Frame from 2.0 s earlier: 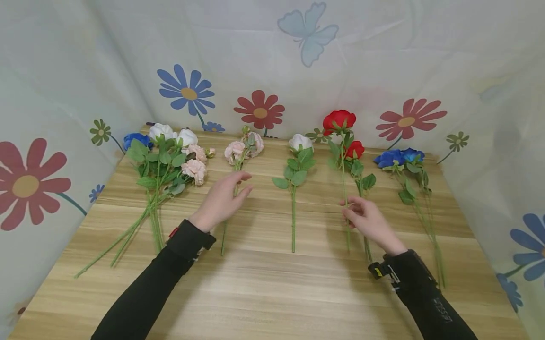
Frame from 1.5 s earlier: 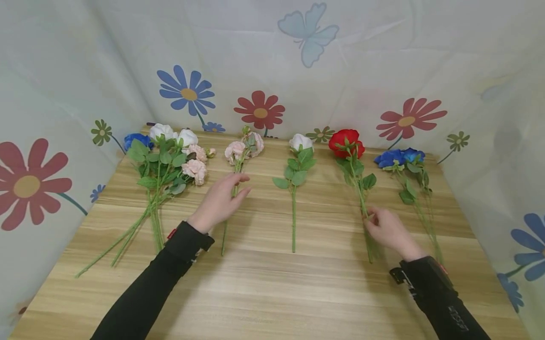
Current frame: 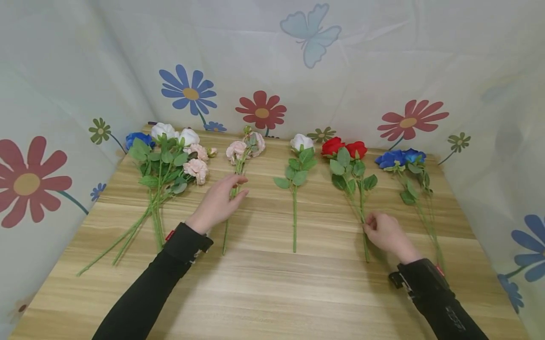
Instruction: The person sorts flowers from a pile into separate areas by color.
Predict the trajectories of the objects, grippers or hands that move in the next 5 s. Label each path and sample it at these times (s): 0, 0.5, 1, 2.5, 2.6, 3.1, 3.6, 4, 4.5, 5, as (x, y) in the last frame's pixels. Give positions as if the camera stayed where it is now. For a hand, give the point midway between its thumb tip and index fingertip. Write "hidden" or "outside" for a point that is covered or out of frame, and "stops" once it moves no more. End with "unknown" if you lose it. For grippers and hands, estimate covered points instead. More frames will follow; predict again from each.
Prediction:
red rose: (347, 178) (367, 174) (370, 178) (355, 180) stops
left hand: (253, 185) (253, 186) (252, 186) (249, 186) (248, 186) (238, 184) (220, 186) (194, 186) (171, 196) (163, 203)
right hand: (366, 224) (372, 222) (364, 218) (358, 217) (361, 214) (344, 195) (315, 188) (295, 187) (285, 192) (285, 193)

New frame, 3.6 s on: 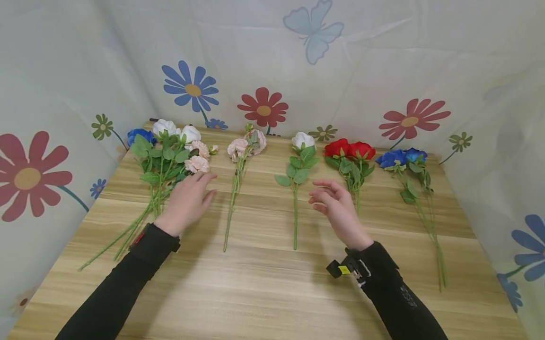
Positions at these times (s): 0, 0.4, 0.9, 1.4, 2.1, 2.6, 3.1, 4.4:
white rose: (162, 159) (162, 159) (162, 159) (162, 158) (162, 157) (158, 141) (184, 127) (263, 135)
left hand: (222, 183) (195, 183) (172, 193) (165, 199) (156, 198) (159, 188) (185, 178) (271, 189)
right hand: (317, 186) (297, 185) (286, 189) (286, 191) (286, 192) (286, 194) (289, 198) (272, 224)

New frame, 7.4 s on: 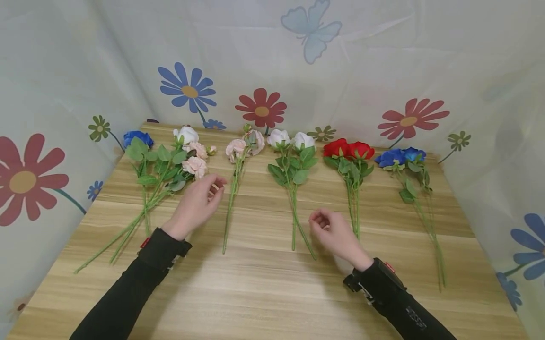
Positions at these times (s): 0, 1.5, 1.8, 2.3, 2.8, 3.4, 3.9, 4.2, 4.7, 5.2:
blue rose: (143, 171) (143, 171) (143, 171) (143, 171) (141, 171) (138, 169) (140, 157) (154, 150) (198, 143) (241, 147)
left hand: (230, 186) (165, 185) (150, 183) (149, 188) (151, 199) (151, 199) (156, 191) (171, 182) (209, 178) (248, 185)
right hand: (314, 221) (294, 201) (276, 194) (251, 193) (242, 199) (246, 203) (252, 205) (260, 206) (273, 206) (283, 209)

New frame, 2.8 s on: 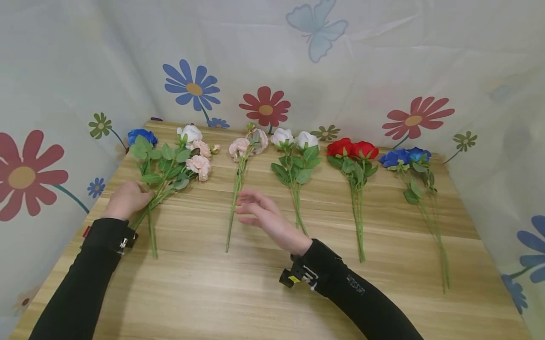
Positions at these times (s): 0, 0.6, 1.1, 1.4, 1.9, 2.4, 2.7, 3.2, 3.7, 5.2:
blue rose: (146, 169) (142, 167) (144, 156) (158, 148) (202, 142) (245, 146) (258, 146) (271, 144) (282, 147) (314, 163)
left hand: (155, 198) (155, 198) (160, 189) (175, 180) (213, 177) (252, 184) (265, 185) (281, 185) (289, 187) (281, 191)
right hand: (246, 199) (249, 202) (256, 204) (264, 206) (277, 205) (286, 208) (286, 211) (283, 213) (283, 215) (314, 220)

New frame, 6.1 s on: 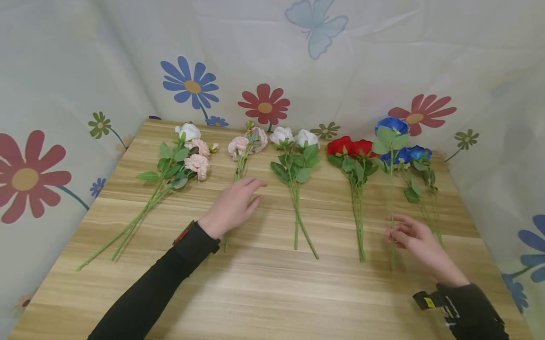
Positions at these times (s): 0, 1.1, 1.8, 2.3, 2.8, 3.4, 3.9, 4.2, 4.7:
blue rose: (392, 165) (423, 180) stops
left hand: (270, 190) (267, 192) (267, 193) (266, 193) (266, 194) (264, 194) (259, 194) (253, 193) (233, 193)
right hand: (388, 220) (447, 240) (444, 238) (439, 242) (438, 244) (436, 243) (422, 225) (391, 214) (338, 196)

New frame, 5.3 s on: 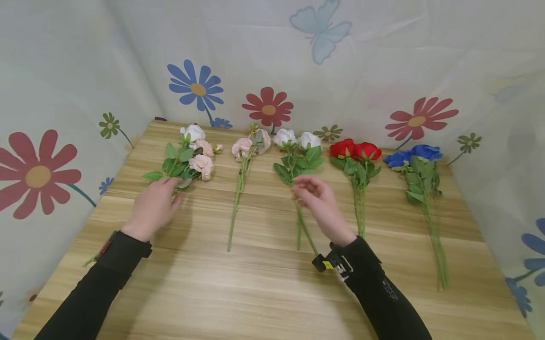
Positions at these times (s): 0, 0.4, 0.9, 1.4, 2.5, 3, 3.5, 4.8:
white rose: (177, 163) (177, 163) (177, 163) (176, 163) (170, 148) (201, 140) (243, 138) (265, 146)
left hand: (189, 187) (166, 192) (164, 198) (164, 201) (161, 191) (196, 186) (237, 188) (279, 196)
right hand: (296, 185) (277, 190) (273, 193) (273, 195) (278, 197) (283, 199) (295, 206) (279, 224)

